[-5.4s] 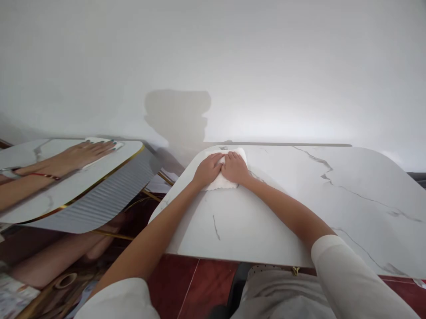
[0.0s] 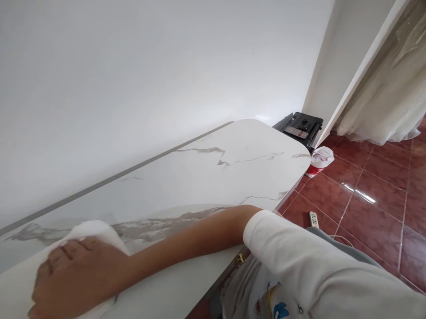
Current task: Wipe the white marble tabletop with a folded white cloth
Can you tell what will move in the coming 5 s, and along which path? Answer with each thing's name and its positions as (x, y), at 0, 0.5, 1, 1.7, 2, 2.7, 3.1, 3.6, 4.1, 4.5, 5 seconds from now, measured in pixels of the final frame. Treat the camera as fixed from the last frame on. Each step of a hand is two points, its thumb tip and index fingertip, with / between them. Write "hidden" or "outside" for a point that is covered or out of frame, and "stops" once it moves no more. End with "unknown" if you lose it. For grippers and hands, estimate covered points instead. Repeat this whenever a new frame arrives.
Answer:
folded white cloth: hidden hidden (32, 314) (65, 228) (57, 221) outside outside (85, 258) (63, 220) (98, 200) (111, 202)

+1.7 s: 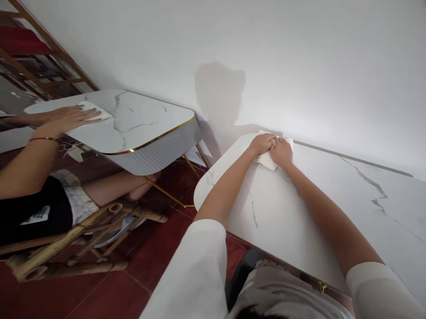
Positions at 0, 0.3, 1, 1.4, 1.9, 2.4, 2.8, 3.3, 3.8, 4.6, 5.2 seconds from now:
folded white cloth: (274, 151) (274, 146) (247, 179) (242, 208) (272, 169) (275, 147) (287, 149) (291, 156) (281, 172) (286, 219) (298, 169)
left hand: (271, 141)/(277, 140) (272, 136)/(278, 135) (248, 166)/(254, 160) (245, 192)/(251, 180) (273, 159)/(278, 154) (276, 141)/(281, 138) (288, 142)/(292, 140) (292, 148)/(297, 145) (283, 163)/(287, 160) (287, 205)/(291, 190) (300, 162)/(303, 155)
right hand: (274, 144)/(275, 138) (274, 139)/(276, 135) (249, 171)/(256, 160) (248, 198)/(254, 181) (276, 164)/(277, 154) (279, 143)/(278, 138) (290, 143)/(290, 138) (295, 151)/(297, 144) (285, 167)/(287, 157) (293, 211)/(291, 191) (303, 164)/(303, 154)

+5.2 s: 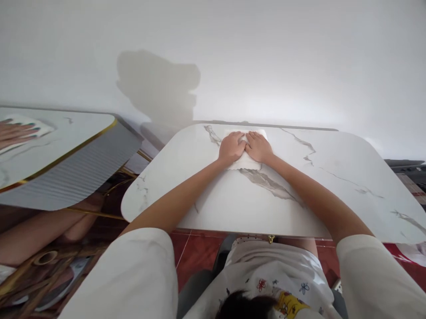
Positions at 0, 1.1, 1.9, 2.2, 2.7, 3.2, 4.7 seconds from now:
folded white cloth: (244, 150) (253, 134) (252, 169) (250, 189) (269, 190) (262, 149) (274, 144)
left hand: (242, 142)/(246, 135) (253, 126)/(257, 126) (252, 160)/(257, 153) (249, 178)/(252, 166) (268, 179)/(269, 165) (262, 141)/(264, 135) (274, 137)/(276, 133)
right hand: (246, 143)/(247, 134) (256, 128)/(255, 123) (256, 162)/(256, 150) (254, 179)/(252, 165) (273, 179)/(267, 166) (266, 141)/(262, 136) (279, 137)/(275, 132)

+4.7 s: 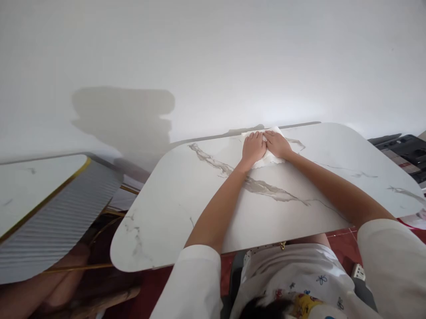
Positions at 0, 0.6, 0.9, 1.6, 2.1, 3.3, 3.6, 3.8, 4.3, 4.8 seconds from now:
folded white cloth: (264, 147) (270, 170) (275, 189) (287, 197) (279, 162) (269, 139) (270, 145) (271, 148) (277, 165) (292, 203)
left hand: (262, 141)/(264, 136) (269, 161)/(268, 151) (273, 179)/(271, 165) (285, 185)/(283, 170) (276, 153)/(279, 147) (268, 132)/(269, 128) (269, 136)/(270, 130) (270, 140)/(272, 134) (276, 157)/(277, 149) (292, 192)/(287, 174)
right hand: (267, 139)/(262, 135) (274, 161)/(268, 151) (280, 179)/(273, 165) (290, 186)/(282, 171) (282, 154)/(276, 146) (272, 132)/(268, 127) (273, 136)/(268, 130) (275, 140)/(270, 133) (281, 157)/(276, 148) (298, 192)/(288, 175)

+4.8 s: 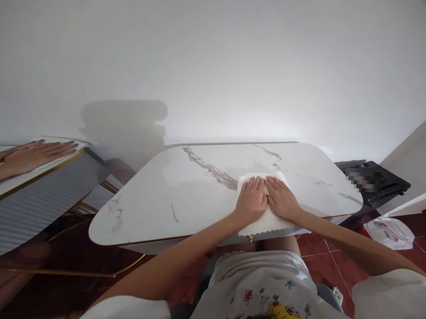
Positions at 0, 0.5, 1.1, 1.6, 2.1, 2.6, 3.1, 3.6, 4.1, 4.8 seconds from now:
folded white cloth: (264, 203) (276, 190) (270, 163) (265, 153) (265, 152) (271, 169) (280, 193) (299, 197) (287, 169) (277, 151)
left hand: (264, 193)/(263, 179) (276, 180)/(275, 170) (269, 156)/(269, 151) (264, 147)/(265, 143) (265, 147)/(267, 144) (271, 162)/(271, 155) (279, 186)/(278, 173) (301, 189)/(297, 175) (288, 161)/(287, 155) (279, 145)/(276, 142)
right hand: (269, 193)/(264, 180) (279, 180)/(273, 170) (272, 157)/(269, 151) (268, 147)/(264, 143) (269, 146)/(265, 143) (274, 162)/(270, 155) (284, 185)/(277, 174) (303, 187)/(295, 176) (290, 161)/(284, 155) (280, 146)/(275, 141)

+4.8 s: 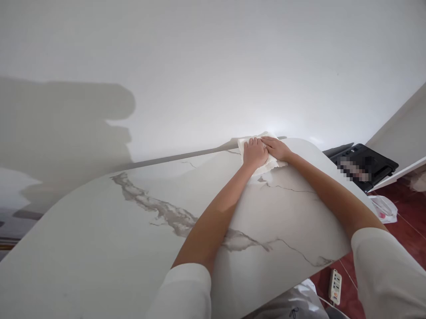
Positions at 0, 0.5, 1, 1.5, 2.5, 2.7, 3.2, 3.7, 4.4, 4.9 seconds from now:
folded white cloth: (262, 153) (280, 163) (293, 185) (318, 222) (294, 166) (290, 158) (291, 149) (315, 162) (343, 196) (337, 214)
left hand: (264, 146)/(260, 140) (283, 156)/(277, 146) (297, 178)/(290, 164) (321, 215)/(310, 191) (298, 159)/(292, 148) (291, 151)/(285, 142) (296, 143)/(290, 136) (321, 158)/(313, 147) (352, 193)/(339, 173) (345, 213)/(333, 188)
right hand: (265, 146)/(258, 140) (284, 155)/(275, 147) (297, 175)/(288, 164) (321, 209)/(308, 191) (297, 157)/(289, 149) (291, 149)/(283, 143) (294, 142)/(287, 136) (317, 155)/(308, 147) (347, 188)/(333, 174) (342, 204)/(326, 187)

